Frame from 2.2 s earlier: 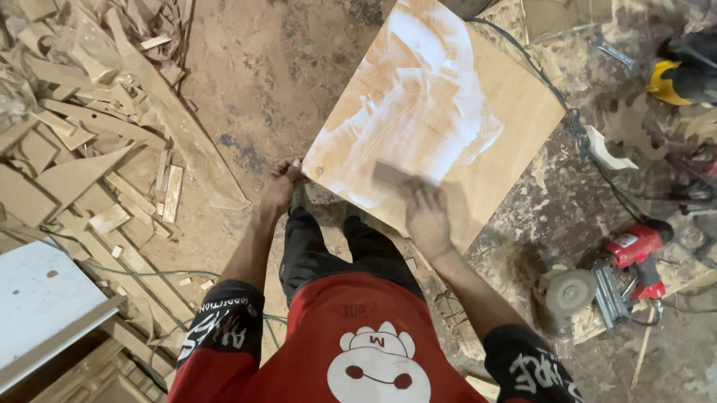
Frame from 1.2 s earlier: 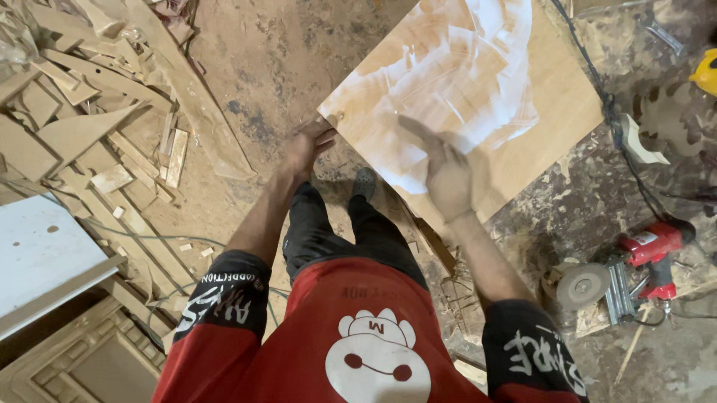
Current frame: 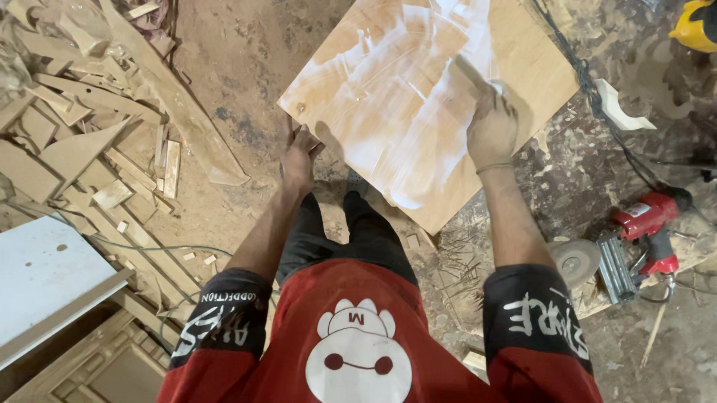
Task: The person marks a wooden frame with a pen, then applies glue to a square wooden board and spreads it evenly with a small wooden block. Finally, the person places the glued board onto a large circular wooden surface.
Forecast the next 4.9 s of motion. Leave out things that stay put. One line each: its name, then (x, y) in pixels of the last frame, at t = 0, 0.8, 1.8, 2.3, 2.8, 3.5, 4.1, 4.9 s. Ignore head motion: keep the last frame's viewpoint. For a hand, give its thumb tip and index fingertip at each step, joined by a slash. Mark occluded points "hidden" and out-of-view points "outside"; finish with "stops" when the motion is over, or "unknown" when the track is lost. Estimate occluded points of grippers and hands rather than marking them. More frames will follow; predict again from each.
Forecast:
square wooden board: (431, 87) (435, 83) (419, 101) (427, 107) (427, 112) (424, 110) (426, 111) (415, 114)
small wooden spreader block: (477, 83) (487, 73) (465, 130) (368, 173) (328, 198) (360, 182) (390, 174) (485, 133)
left hand: (306, 126)/(285, 107) (296, 105)/(308, 95) (286, 126)/(315, 145) (285, 158)/(332, 184) (283, 154)/(333, 183) (278, 137)/(335, 173) (283, 139)/(334, 174) (305, 176)/(324, 172)
right hand: (481, 102)/(482, 83) (495, 87)/(499, 61) (466, 152)/(480, 131) (374, 192)/(379, 179) (343, 211)/(344, 198) (361, 203)/(360, 189) (384, 194)/(387, 181) (491, 156)/(493, 134)

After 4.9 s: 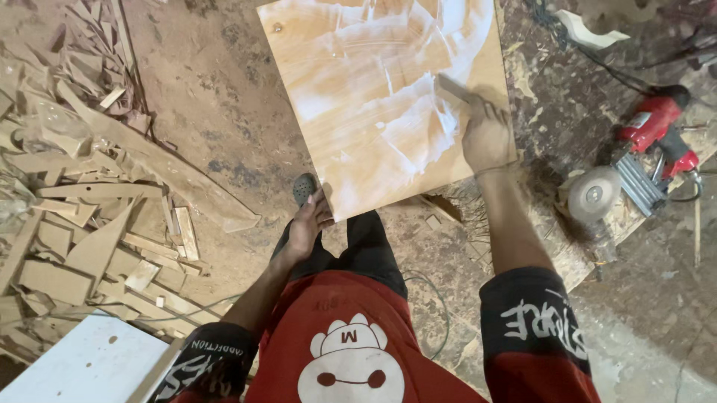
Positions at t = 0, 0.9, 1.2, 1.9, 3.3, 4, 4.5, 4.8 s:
square wooden board: (392, 101) (396, 91) (400, 95) (403, 98) (379, 113) (409, 73) (397, 70) (397, 70)
small wooden spreader block: (464, 95) (378, 220) (433, 129) (354, 203) (505, 165) (434, 163) (385, 180) (434, 84)
left hand: (311, 195)/(327, 185) (306, 193)/(320, 183) (305, 188)/(324, 183) (269, 159)/(321, 166) (304, 175)/(300, 150) outside (267, 232)/(243, 223) (284, 241)/(267, 239)
right hand: (477, 114)/(472, 93) (386, 217)/(389, 204) (430, 154)/(430, 136) (359, 214)/(347, 202) (506, 181)/(514, 173) (434, 177)/(435, 164) (385, 196)/(377, 173) (440, 105)/(435, 87)

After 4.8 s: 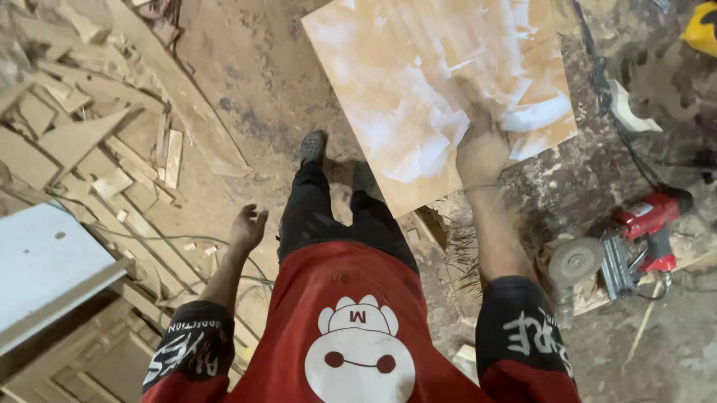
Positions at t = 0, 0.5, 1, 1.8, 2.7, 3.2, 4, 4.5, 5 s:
small wooden spreader block: (473, 106) (407, 152) (393, 146) (411, 177) (417, 209) (486, 155) (440, 199) (451, 203) (461, 175)
left hand: (273, 202)/(257, 194) (316, 235)/(300, 225) (305, 268)/(293, 265) (300, 255)/(288, 252) (298, 277)/(283, 271) (331, 229)/(322, 217) (343, 227)/(329, 212) (305, 252)/(290, 245) (315, 245)/(303, 236)
right hand: (471, 129)/(473, 110) (419, 169)/(411, 148) (398, 152)/(394, 141) (416, 193)/(411, 182) (432, 221)/(425, 206) (484, 172)/(482, 153) (450, 207)/(441, 196) (461, 213)/(452, 203) (465, 184)/(464, 173)

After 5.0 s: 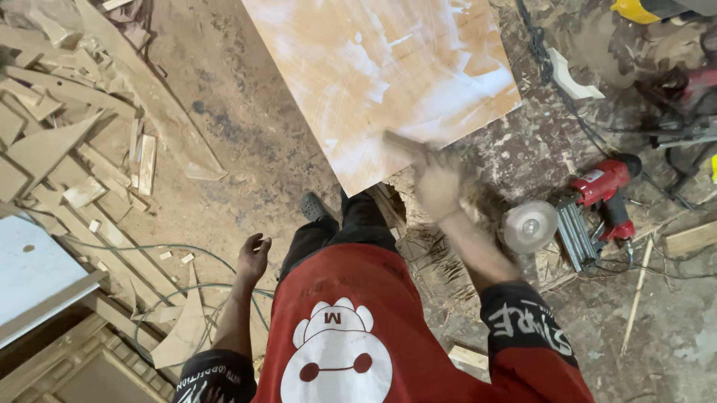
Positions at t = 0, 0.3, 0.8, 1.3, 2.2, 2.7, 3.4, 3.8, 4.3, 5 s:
square wooden board: (381, 62) (381, 62) (381, 62) (381, 62) (362, 61) (387, 90) stops
small wooden spreader block: (414, 150) (441, 107) (390, 166) (404, 160) (477, 125) (386, 217) (416, 171) (475, 108) (404, 141) (388, 135)
left hand: (274, 229)/(264, 223) (271, 233)/(259, 229) (303, 195)/(305, 182) (326, 167)/(315, 146) (291, 138)/(297, 136) (296, 13)/(302, 8) (252, 233)/(232, 220) (287, 268)/(270, 261) (298, 261)/(282, 252) (296, 251)/(281, 242)
right hand: (419, 159)/(417, 148) (445, 117)/(439, 111) (405, 172)/(402, 166) (418, 176)/(416, 164) (482, 114)/(490, 108) (393, 220)/(396, 211) (411, 185)/(410, 164) (475, 127)/(476, 112) (407, 152)/(402, 138) (388, 150)/(387, 129)

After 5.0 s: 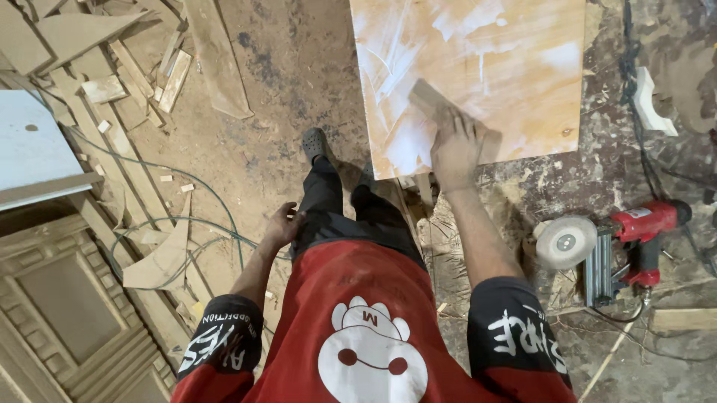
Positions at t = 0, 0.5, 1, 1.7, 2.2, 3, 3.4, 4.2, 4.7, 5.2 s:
small wooden spreader block: (446, 112) (416, 140) (406, 172) (434, 133) (453, 130) (484, 134) (544, 112) (559, 114) (540, 79) (492, 59)
left hand: (311, 205)/(297, 193) (293, 212)/(279, 206) (294, 209)/(280, 203) (296, 213)/(283, 207) (295, 210)/(281, 204) (297, 202)/(284, 193) (311, 193)/(299, 182) (314, 150)/(307, 138) (324, 13)/(324, 17) (334, 31)/(333, 43)
right hand: (441, 127)/(447, 105) (417, 167)/(414, 151) (416, 189)/(406, 177) (416, 165)/(436, 138) (450, 147)/(451, 136) (469, 147)/(481, 134) (535, 130)/(552, 111) (544, 125)/(563, 110) (536, 76)/(556, 60) (486, 73)/(497, 67)

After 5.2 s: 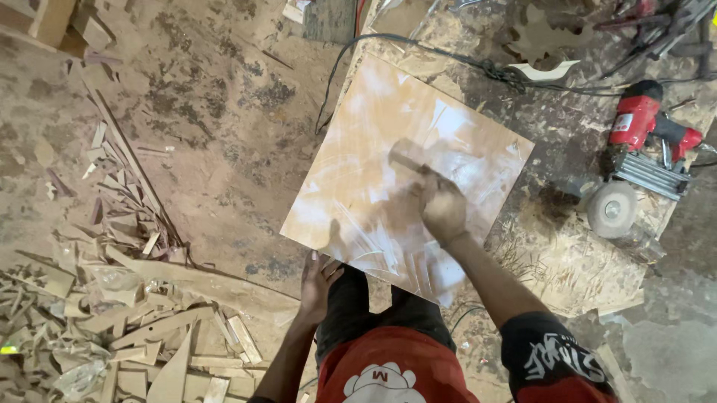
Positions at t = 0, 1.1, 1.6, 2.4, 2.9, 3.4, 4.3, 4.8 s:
small wooden spreader block: (417, 167) (402, 233) (381, 253) (401, 262) (437, 245) (423, 244) (434, 193) (499, 188)
left hand: (316, 254)/(315, 247) (294, 251)/(322, 245) (291, 249)/(318, 245) (295, 248)/(319, 243) (295, 250)/(311, 250) (295, 245)/(318, 245) (304, 245)/(321, 244) (306, 248)/(294, 244)
right hand: (424, 178)/(424, 166) (397, 248)/(400, 224) (385, 260)/(377, 246) (423, 275)/(418, 266) (431, 254)/(436, 243) (426, 265)/(420, 251) (445, 205)/(449, 201) (508, 187)/(524, 183)

